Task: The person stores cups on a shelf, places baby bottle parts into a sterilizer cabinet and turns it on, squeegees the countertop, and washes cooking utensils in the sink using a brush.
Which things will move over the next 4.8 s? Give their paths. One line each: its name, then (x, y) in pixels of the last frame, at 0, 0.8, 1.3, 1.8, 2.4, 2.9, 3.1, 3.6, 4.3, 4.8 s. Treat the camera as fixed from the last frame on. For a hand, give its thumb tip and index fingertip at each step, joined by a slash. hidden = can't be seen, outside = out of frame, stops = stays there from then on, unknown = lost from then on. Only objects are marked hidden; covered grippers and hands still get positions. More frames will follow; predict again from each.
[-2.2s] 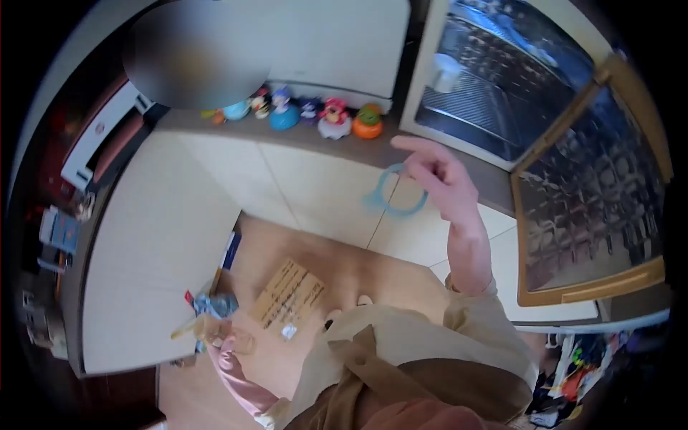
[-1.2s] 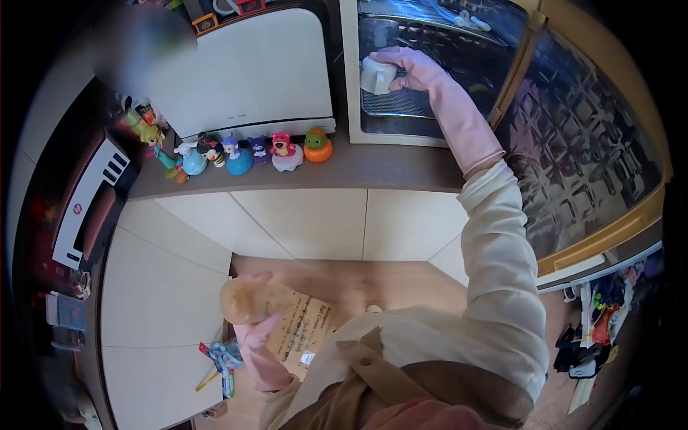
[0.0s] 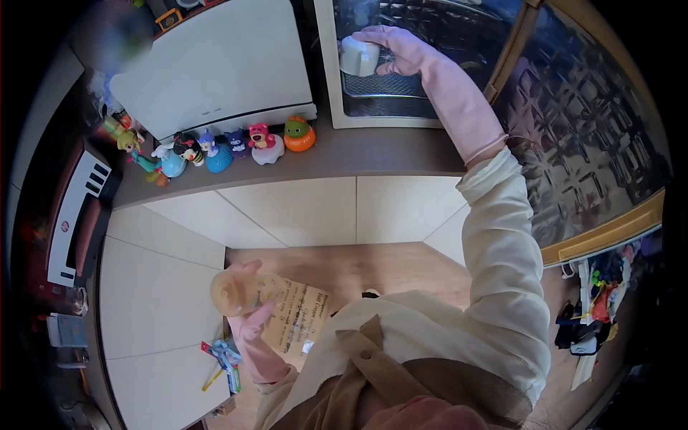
clear baby bottle: (245, 292) (370, 162) (456, 44) (432, 19) (391, 17) (388, 16) (388, 16) hidden hidden hidden
left hand: (271, 307)/(240, 264) (385, 197)/(344, 131) (396, 176)/(374, 118) (313, 234)/(296, 203) (278, 261)/(262, 241) (258, 295)/(243, 277) (257, 307)/(243, 291) (294, 387)/(285, 381) outside outside
right hand: (360, 50)/(357, 35) (376, 206)/(374, 124) (444, 61)/(494, 44) outside outside outside (437, 36)/(444, 30) (407, 119)/(416, 96) outside outside

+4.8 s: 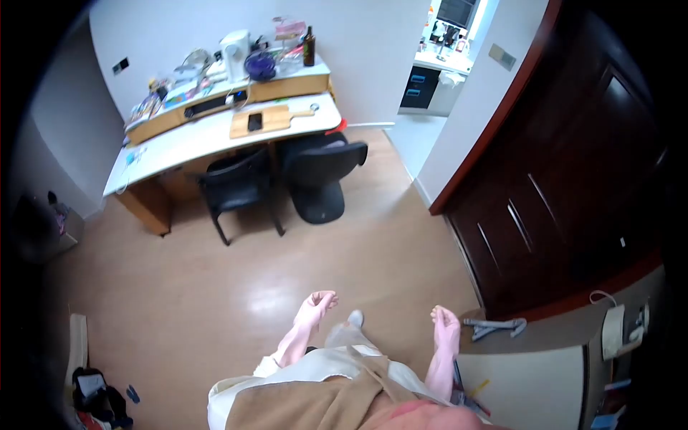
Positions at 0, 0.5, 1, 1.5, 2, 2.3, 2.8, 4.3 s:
left hand: (331, 292)/(332, 292) (372, 140)/(375, 143) (407, 93)/(404, 95) (412, 69)/(410, 71) (447, 57)/(443, 58) (454, 57)/(448, 56) (448, 61)/(443, 58) (465, 64)/(464, 64)
right hand: (438, 306)/(435, 305) (428, 135)/(424, 137) (440, 93)/(438, 96) (434, 61)/(433, 63) (472, 83)/(471, 86) (483, 73)/(483, 75) (481, 68)/(481, 69) (472, 68)/(472, 68)

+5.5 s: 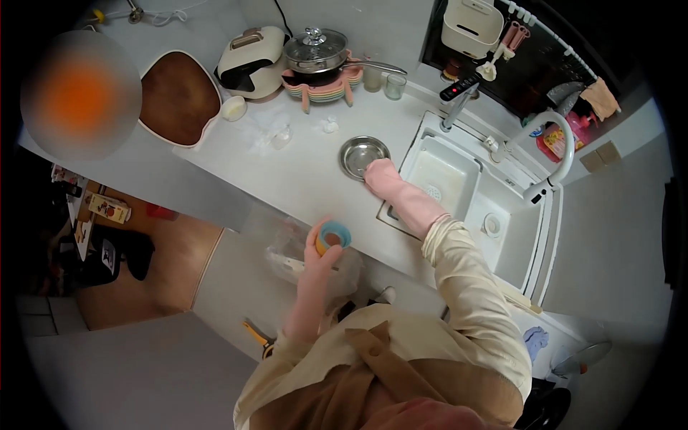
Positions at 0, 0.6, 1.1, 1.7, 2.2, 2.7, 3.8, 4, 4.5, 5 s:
stainless steel bowl: (363, 157) (502, 213) (511, 239) (402, 213) (129, 295) (82, 276) (72, 303) (69, 319) (56, 345) (55, 377)
blue bottle collar: (334, 235) (321, 243) (350, 290) (223, 345) (147, 345) (102, 313) (80, 353) (85, 364) (74, 371) (76, 384)
orange bottle cap: (321, 246) (308, 254) (340, 302) (236, 352) (156, 350) (108, 313) (82, 349) (87, 361) (75, 370) (78, 384)
left hand: (337, 249)/(325, 221) (321, 254)/(317, 224) (353, 302)/(337, 277) (229, 352)/(216, 338) (148, 348)/(145, 343) (100, 313)/(102, 315) (78, 352)/(83, 358) (84, 365)/(87, 368) (73, 371)/(75, 375) (75, 383)/(78, 386)
right hand: (370, 180)/(370, 178) (506, 218)/(502, 221) (515, 231)/(514, 233) (408, 225)/(408, 232) (138, 292)/(137, 295) (87, 266)/(85, 267) (71, 302)/(71, 301) (69, 316)/(70, 317) (57, 341)/(57, 341) (56, 373)/(57, 373)

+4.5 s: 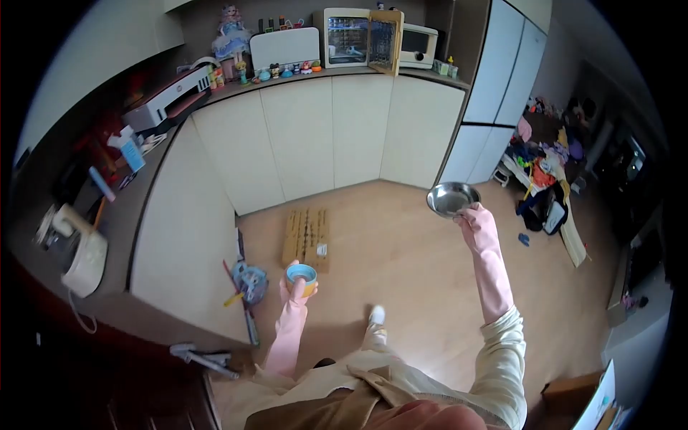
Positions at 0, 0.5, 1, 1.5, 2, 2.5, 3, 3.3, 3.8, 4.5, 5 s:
stainless steel bowl: (453, 200) (370, 60) (359, 40) (347, 39) stops
blue bottle collar: (301, 274) (298, 177) (321, 107) (334, 86) (331, 82) (337, 81) (340, 67) (346, 57) (341, 27) (330, 25) (330, 25)
orange bottle cap: (304, 288) (296, 175) (318, 104) (331, 82) (327, 77) (332, 77) (339, 63) (342, 62) (335, 58) (336, 30) (337, 28)
left hand: (297, 280)/(290, 266) (304, 170)/(293, 169) (325, 103)/(317, 100) (338, 82)/(331, 81) (332, 79)/(328, 74) (335, 79)/(334, 73) (338, 61)/(341, 61) (341, 58)/(344, 61) (335, 58)/(332, 57) (339, 35)/(336, 25) (337, 27)/(335, 25)
right hand: (459, 218)/(459, 214) (380, 70)/(381, 71) (363, 47)/(362, 47) (352, 42)/(351, 43) (352, 40)/(351, 41) (354, 41)/(352, 41) (348, 48)/(345, 42) (349, 55)/(342, 48) (337, 27)/(346, 25) (346, 24)/(346, 22) (396, 36)/(402, 33)

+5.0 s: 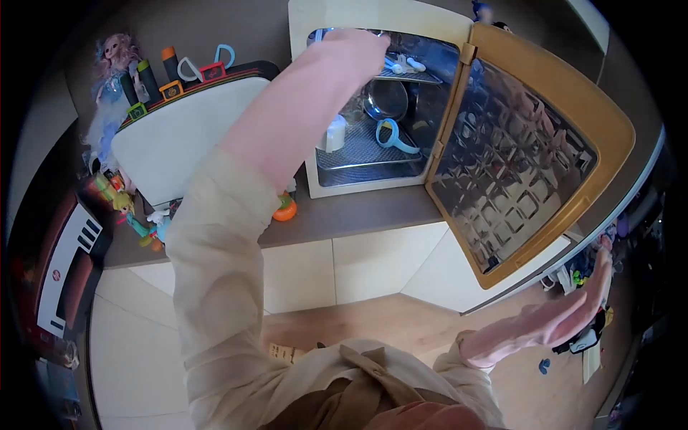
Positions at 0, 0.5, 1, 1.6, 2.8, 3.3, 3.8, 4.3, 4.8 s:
orange bottle cap: (345, 81) (359, 62) (355, 50) hidden hidden hidden hidden hidden hidden
sterilizer cabinet door: (525, 154) (525, 154) (535, 162) (404, 115) (344, 320) hidden hidden hidden hidden
left hand: (350, 62)/(346, 53) (346, 53)/(346, 41) (379, 74)/(359, 82) (247, 261)/(252, 242) outside unknown
right hand: (586, 292)/(605, 260) (585, 279)/(599, 257) (554, 247)/(558, 230) (416, 234)/(429, 202) outside unknown

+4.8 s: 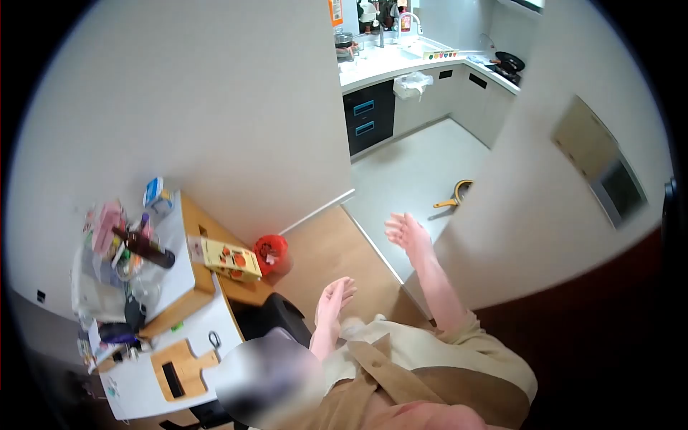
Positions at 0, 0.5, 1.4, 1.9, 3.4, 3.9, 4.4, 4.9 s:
white squeegee: hidden hidden (418, 84) (418, 84) (418, 84) (420, 87) (423, 81) (445, 64)
left hand: (339, 282)/(342, 280) (337, 143)/(337, 147) (360, 68)/(356, 70) (380, 72)/(379, 74) (422, 88)/(418, 83) (414, 82)/(412, 81) (414, 82)/(412, 82) (415, 78)/(409, 75)
right hand: (409, 213)/(393, 215) (404, 121)/(398, 126) (416, 54)/(417, 56) (419, 54)/(417, 55) (438, 85)/(439, 87) (418, 94)/(420, 95) (426, 90)/(428, 94) (453, 70)/(452, 70)

